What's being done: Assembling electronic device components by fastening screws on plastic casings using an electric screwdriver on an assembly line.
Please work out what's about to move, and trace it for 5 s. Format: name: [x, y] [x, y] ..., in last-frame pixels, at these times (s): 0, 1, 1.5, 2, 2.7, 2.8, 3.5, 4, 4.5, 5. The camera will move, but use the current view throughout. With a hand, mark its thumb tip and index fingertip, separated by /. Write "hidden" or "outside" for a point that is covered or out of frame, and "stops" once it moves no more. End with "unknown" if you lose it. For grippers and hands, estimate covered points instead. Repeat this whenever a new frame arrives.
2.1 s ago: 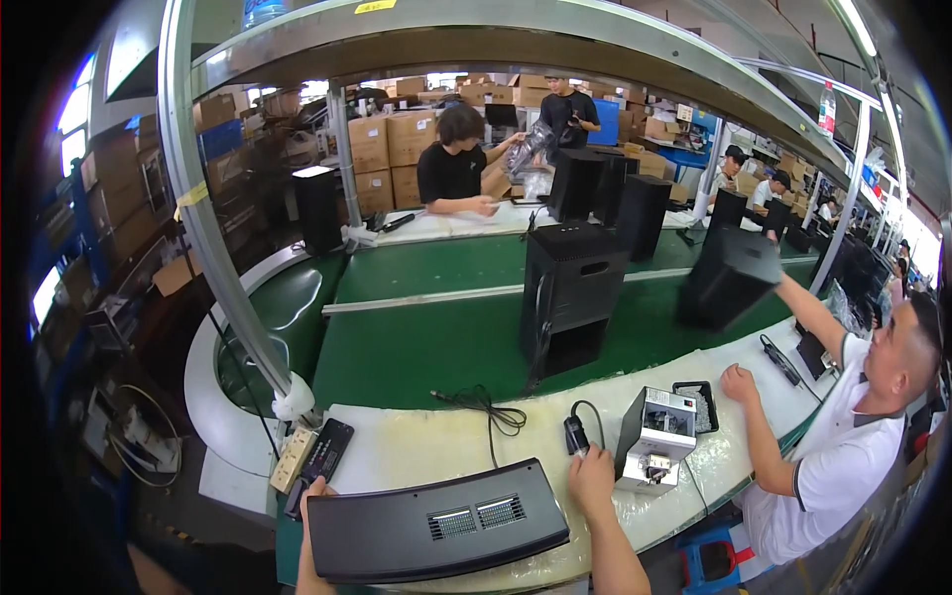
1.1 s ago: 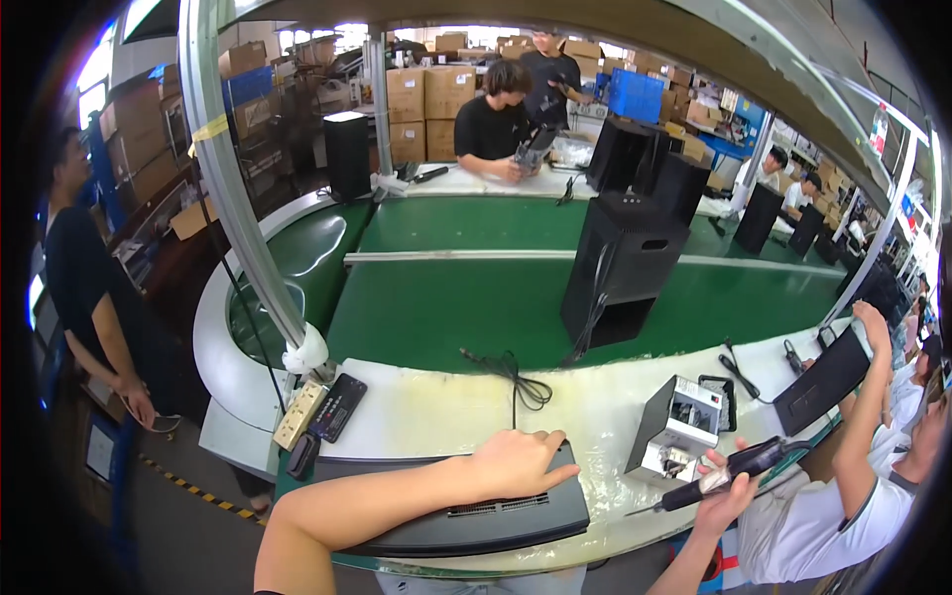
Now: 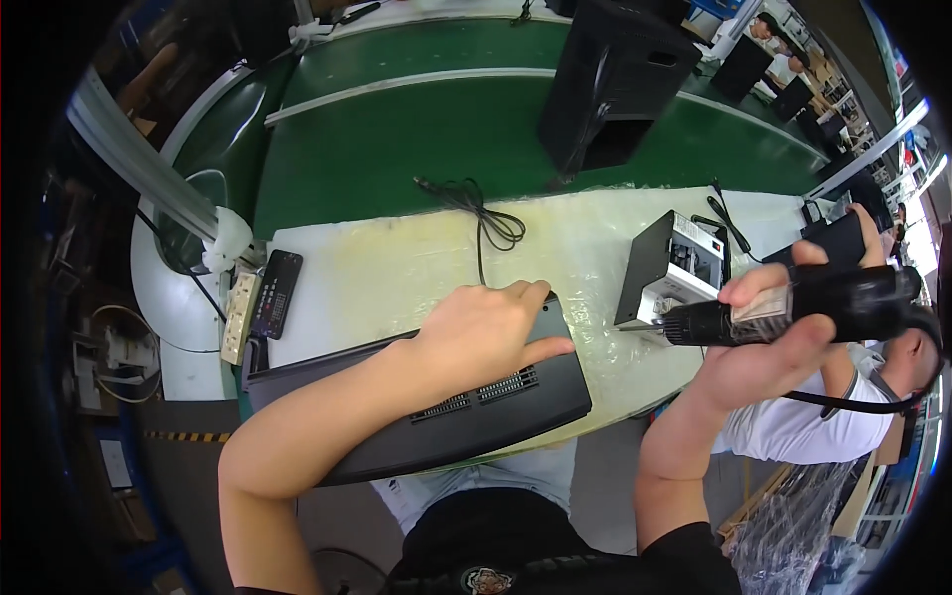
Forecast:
black plastic appliance casing with power cord: [424, 390] [416, 398] [426, 384] [407, 387] [425, 391] [418, 393] [388, 396] [395, 399] [422, 395] [411, 375]
black corded electric screwdriver: [781, 309] [693, 241] [656, 226] [782, 330] [756, 334] [786, 349] [319, 285] [325, 289] [763, 380] [761, 308]
left hand: [561, 346]/[532, 297] [570, 339]/[529, 305] [573, 338]/[538, 303] [554, 330]/[528, 291] [393, 368]/[372, 334] [399, 368]/[377, 337] [416, 366]/[377, 350] [421, 365]/[380, 352] [327, 357]/[318, 344] [243, 357]/[264, 367]
right hand: [829, 320]/[824, 250] [731, 277]/[723, 164] [676, 261]/[678, 167] [797, 335]/[810, 319] [790, 328]/[786, 293] [847, 360]/[817, 278] [274, 371]/[393, 109] [290, 390]/[348, 208] [819, 455]/[829, 251] [762, 305]/[786, 299]

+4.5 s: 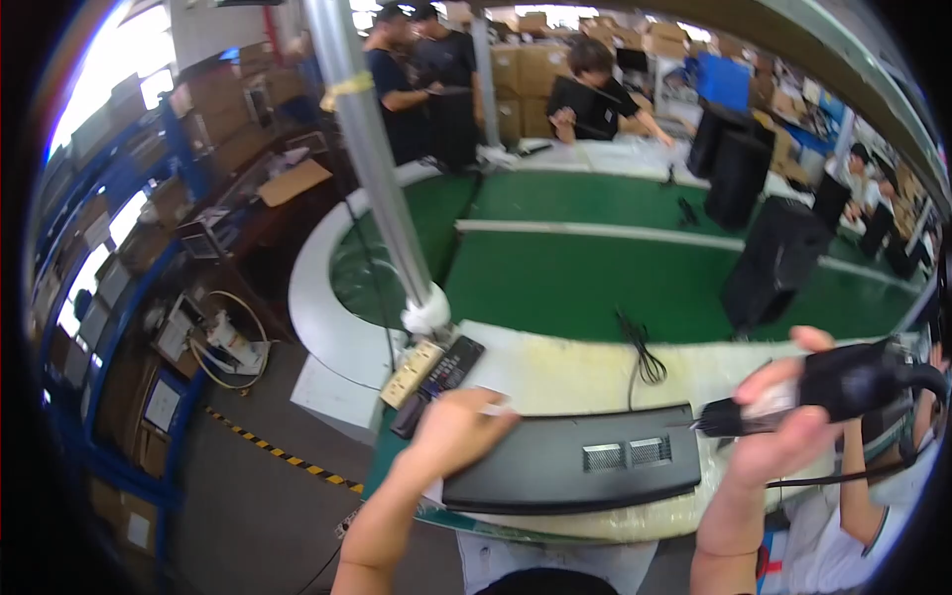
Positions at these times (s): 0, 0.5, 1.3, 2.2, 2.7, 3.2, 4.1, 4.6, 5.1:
black plastic appliance casing with power cord: [570, 461] [544, 457] [647, 417] [678, 404] [657, 420] [670, 407] [681, 396] [675, 395] [635, 404]
black corded electric screwdriver: [796, 394] [825, 415] [901, 329] [832, 182] [800, 204] [908, 384] [837, 407] [896, 196] [914, 309]
left hand: [504, 417]/[495, 407] [410, 399]/[427, 413] [719, 358]/[677, 326] [742, 353]/[721, 312] [744, 347]/[714, 323] [645, 341]/[616, 279] [610, 374]/[603, 325] [582, 364]/[597, 354] [654, 307]/[627, 336]
right hand: [823, 413]/[829, 336] [825, 410]/[845, 405] [937, 314]/[928, 276] [847, 141]/[836, 127] [826, 150]/[806, 131] [924, 350]/[923, 336] [856, 398]/[863, 376] unknown

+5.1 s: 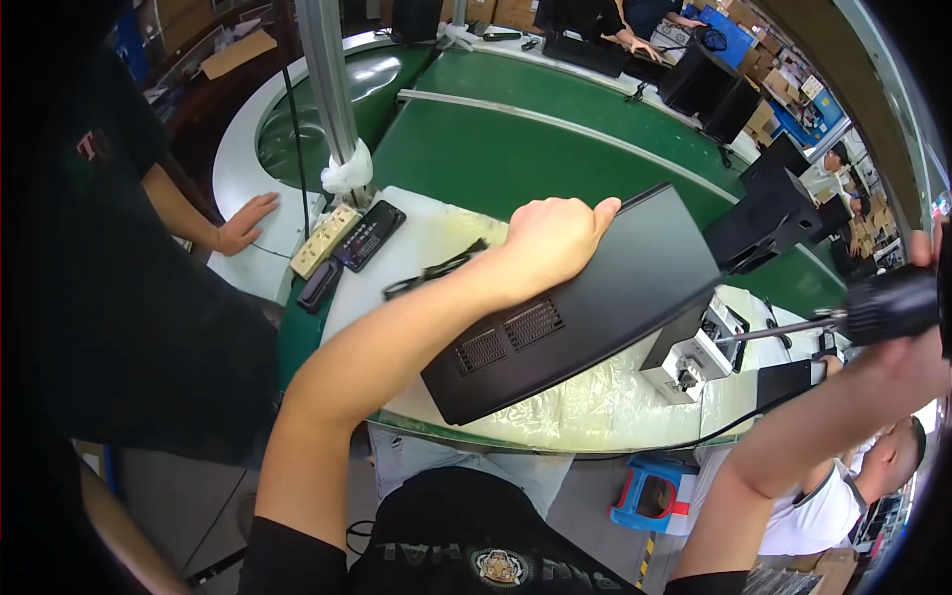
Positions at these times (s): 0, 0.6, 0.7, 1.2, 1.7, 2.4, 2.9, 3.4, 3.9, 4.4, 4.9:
black plastic appliance casing with power cord: [573, 305] [559, 324] [554, 322] [535, 335] [550, 324] [555, 312] [557, 315] [536, 330] [528, 345] [562, 333] [574, 311]
black corded electric screwdriver: [900, 302] [678, 163] [653, 159] [625, 161] [599, 114] [753, 373] [689, 261] [594, 208] [555, 202] [580, 217] [794, 421]
left hand: [613, 204]/[577, 231] [552, 315]/[514, 281] [551, 316]/[513, 283] [551, 320]/[511, 287] [527, 308]/[512, 264] [454, 330]/[442, 300] [481, 332]/[467, 304] [487, 334]/[473, 305] [492, 333]/[477, 305] [507, 331]/[491, 304] [480, 333]/[464, 301]

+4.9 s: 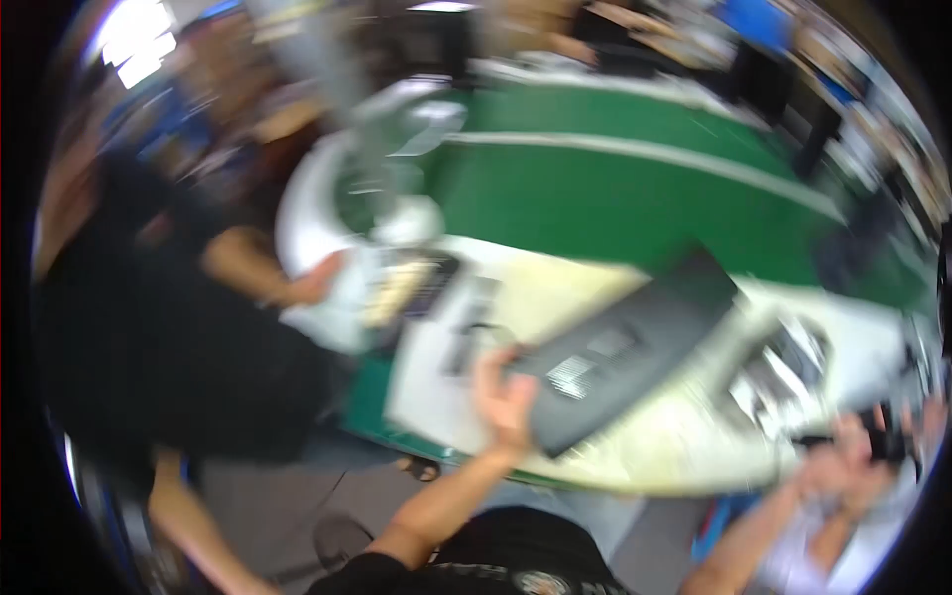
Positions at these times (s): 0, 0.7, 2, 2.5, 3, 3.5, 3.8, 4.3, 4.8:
black plastic appliance casing with power cord: [622, 350] [609, 349] [616, 366] [610, 348] [610, 295] [698, 170] [683, 156] stops
black corded electric screwdriver: [860, 439] [810, 390] [393, 295] [748, 325] [698, 426] [692, 421] [688, 422] [682, 415] [696, 348]
left hand: [528, 380]/[512, 349] [500, 383]/[491, 354] [546, 383]/[525, 357] [489, 375]/[506, 357] [506, 317]/[523, 304] [663, 186]/[672, 174] [666, 118]/[670, 116] [563, 361]/[582, 351] [501, 429]/[528, 422]
right hand: [862, 438]/[861, 420] [810, 396]/[842, 390] [478, 344]/[545, 239] [788, 353]/[742, 227] [703, 427]/[678, 412] [677, 417]/[666, 402] [671, 416]/[664, 403] [676, 405]/[668, 394] [685, 337]/[703, 316]

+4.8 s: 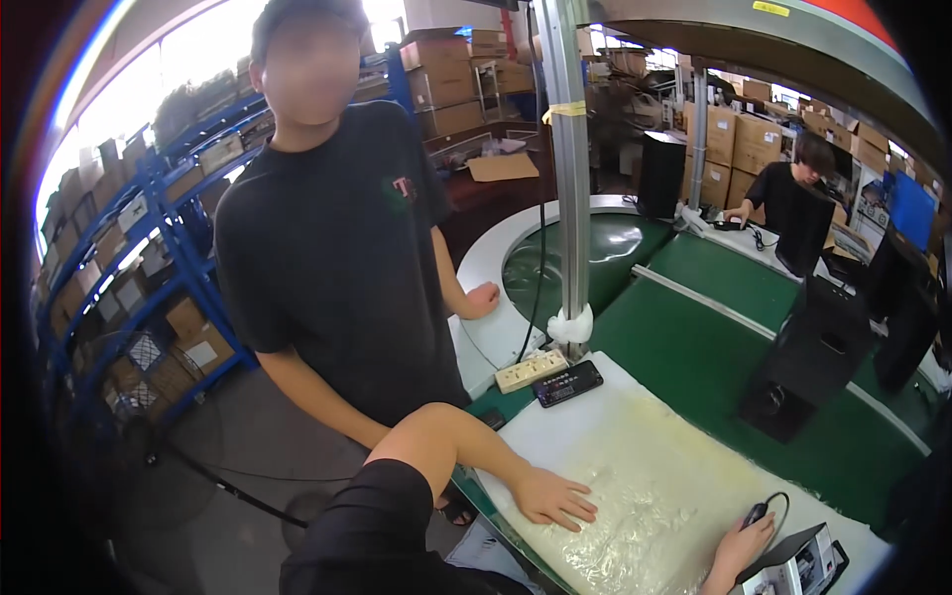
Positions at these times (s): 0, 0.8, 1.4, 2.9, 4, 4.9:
right hand: [743, 524]/[768, 512] [651, 449]/[646, 445] [643, 450]/[640, 445] [658, 449]/[659, 442] [654, 457]/[654, 452] [666, 460]/[662, 455]

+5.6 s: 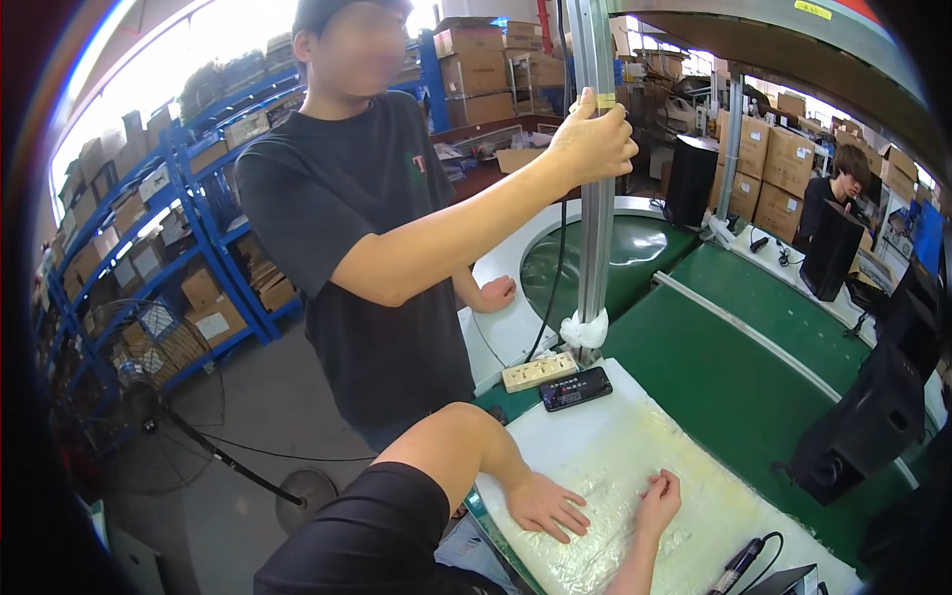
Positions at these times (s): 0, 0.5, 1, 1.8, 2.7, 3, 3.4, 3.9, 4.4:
black corded electric screwdriver: [738, 567] [738, 567] [738, 567] [738, 567] [738, 567] [738, 567] [738, 567] [740, 561] outside
black plastic appliance casing with power cord: [830, 253] [830, 253] [830, 253] [830, 253] [773, 373] [720, 392] [577, 481] [558, 514] [578, 532]
left hand: [542, 528]/[567, 539] [544, 531]/[568, 542] [528, 525]/[551, 539] [765, 415]/[772, 409] [853, 360]/[831, 356] [767, 347]/[747, 358] [532, 393]/[553, 407] [528, 415]/[527, 438] [638, 492]/[650, 474]
right hand: [664, 479]/[660, 472] [665, 484]/[663, 478] [654, 477]/[655, 471] [685, 479]/[686, 473] [724, 494]/[726, 487] [746, 505]/[746, 497] [752, 493]/[746, 471] [724, 569]/[744, 566] outside

